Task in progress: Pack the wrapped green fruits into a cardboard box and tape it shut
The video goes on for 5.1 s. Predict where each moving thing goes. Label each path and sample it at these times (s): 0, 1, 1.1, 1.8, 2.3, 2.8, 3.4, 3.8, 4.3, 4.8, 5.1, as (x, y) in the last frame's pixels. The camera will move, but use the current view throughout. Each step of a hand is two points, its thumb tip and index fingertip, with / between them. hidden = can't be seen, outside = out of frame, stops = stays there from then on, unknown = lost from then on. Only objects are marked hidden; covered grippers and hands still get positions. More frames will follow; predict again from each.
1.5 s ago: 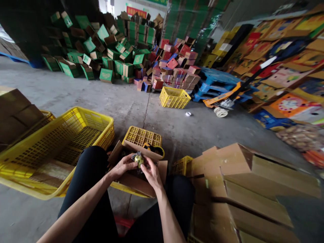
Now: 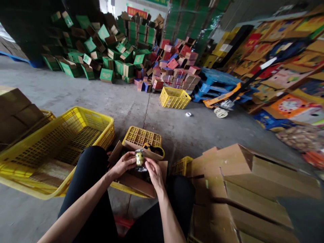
green fruit in clear wrapper: (140, 159) (136, 163) (137, 165) (150, 164) (149, 167) hidden hidden hidden hidden hidden hidden
green fruit in clear wrapper: hidden hidden hidden (131, 156) (132, 156) (138, 157) (142, 160) stops
left hand: (136, 158)/(136, 154) (136, 158)/(139, 156) (136, 159)/(140, 159) (129, 155)/(130, 152) (131, 162)/(133, 158) (134, 156)/(135, 153) stops
right hand: (146, 161)/(143, 158) (145, 162)/(146, 155) (145, 163)/(146, 154) (155, 160)/(153, 156) (149, 166)/(149, 162) (144, 163)/(146, 156) (148, 161)/(148, 162) (146, 160)/(146, 162) (147, 161)/(147, 161) (146, 162)/(145, 160) (151, 158)/(149, 154)

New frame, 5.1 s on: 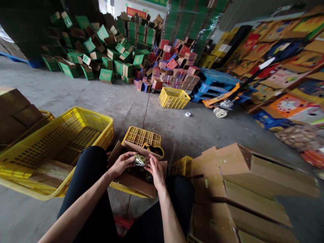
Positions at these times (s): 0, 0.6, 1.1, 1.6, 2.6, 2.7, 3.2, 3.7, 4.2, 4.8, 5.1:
left hand: (135, 157)/(137, 154) (136, 159)/(137, 152) (136, 160)/(136, 153) (137, 163)/(137, 155) (135, 159)/(137, 149) (135, 158)/(136, 149) (136, 162)/(136, 149) (136, 160)/(136, 155) (136, 164)/(138, 154) (132, 155)/(131, 150) (132, 155)/(131, 150)
right hand: (151, 158)/(148, 154) (146, 162)/(146, 161) (151, 159)/(146, 155) (145, 162)/(141, 162) (147, 162)/(152, 151) (147, 162)/(151, 152) (147, 161)/(147, 158) (146, 162)/(145, 161) (148, 161)/(147, 157) (146, 167)/(142, 163) (136, 170)/(134, 171)

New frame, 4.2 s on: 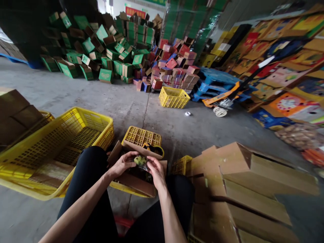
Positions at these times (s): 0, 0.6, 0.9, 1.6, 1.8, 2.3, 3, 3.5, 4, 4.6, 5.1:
green fruit in clear wrapper: (140, 161) (145, 164) (141, 164) (150, 161) (148, 161) (143, 166) hidden hidden hidden hidden hidden
green fruit in clear wrapper: hidden hidden hidden hidden hidden hidden (129, 162) (135, 163) (139, 158) (144, 146) (144, 150)
left hand: (136, 164)/(138, 154) (131, 155)/(131, 149) (131, 155)/(131, 150) (132, 155)/(131, 151) (129, 155)/(131, 151) (127, 169)/(131, 168) (128, 158)/(129, 157) (130, 157)/(130, 154) (136, 155)/(135, 149) (139, 145)/(138, 142) (139, 147)/(138, 146)
right hand: (148, 161)/(147, 157) (146, 166)/(142, 163) (136, 169)/(134, 171) (156, 162)/(153, 166) (152, 163)/(153, 168) (147, 171)/(147, 171) (143, 175)/(141, 165) (143, 161)/(141, 159) unknown

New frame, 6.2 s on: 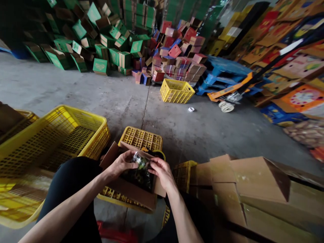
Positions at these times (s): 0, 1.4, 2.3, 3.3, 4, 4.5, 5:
green fruit in clear wrapper: (141, 161) (141, 163) (143, 163) (140, 164) (149, 169) hidden hidden
left hand: (138, 166)/(138, 155) (134, 152)/(137, 156) (138, 165)/(140, 153) (142, 173)/(142, 160) (125, 168)/(131, 167) (126, 176)/(122, 179) (121, 168)/(124, 169)
right hand: (150, 161)/(150, 160) (149, 165)/(148, 165) (151, 161)/(152, 160) (146, 167)/(146, 155) (154, 169)/(150, 166) (147, 168)/(144, 166) (148, 169)/(145, 167)

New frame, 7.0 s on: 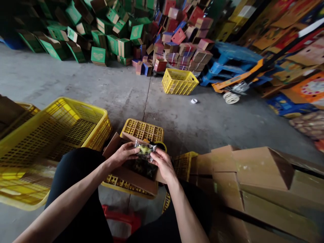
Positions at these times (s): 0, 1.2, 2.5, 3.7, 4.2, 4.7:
green fruit in clear wrapper: (145, 149) (146, 151) (145, 152) (149, 161) hidden hidden
green fruit in clear wrapper: hidden hidden hidden (133, 153) (142, 152) (144, 153)
left hand: (139, 149)/(139, 146) (136, 141)/(140, 144) (138, 154)/(141, 147) (130, 153)/(132, 153) (138, 148)/(134, 145) (142, 155)/(144, 149)
right hand: (150, 152)/(149, 148) (153, 153)/(155, 153) (154, 153)/(156, 152) (149, 157)/(145, 156) (147, 156)/(146, 148) (148, 154)/(148, 147)

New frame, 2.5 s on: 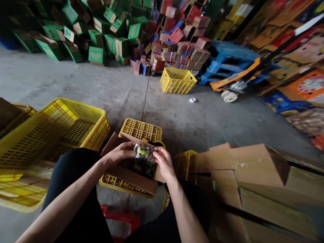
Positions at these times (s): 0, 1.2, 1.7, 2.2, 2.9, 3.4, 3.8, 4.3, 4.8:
green fruit in clear wrapper: (144, 151) (148, 161) hidden hidden hidden hidden hidden hidden hidden
green fruit in clear wrapper: hidden (132, 153) (140, 151) (142, 152) (142, 150) (141, 153) (141, 151) (143, 150) (141, 153)
left hand: (137, 153)/(140, 146) (129, 153)/(130, 152) (137, 147)/(132, 144) (140, 154)/(142, 148) (136, 142)/(140, 146) (137, 146)/(138, 143) (137, 148)/(137, 141) (139, 153)/(142, 146) (140, 154)/(141, 145)
right hand: (153, 152)/(154, 151) (147, 156)/(144, 155) (146, 155)/(144, 147) (146, 153)/(146, 146) (148, 152)/(149, 150) (152, 153)/(152, 155) (150, 149)/(148, 144) (151, 149)/(150, 146) (143, 156)/(142, 147)

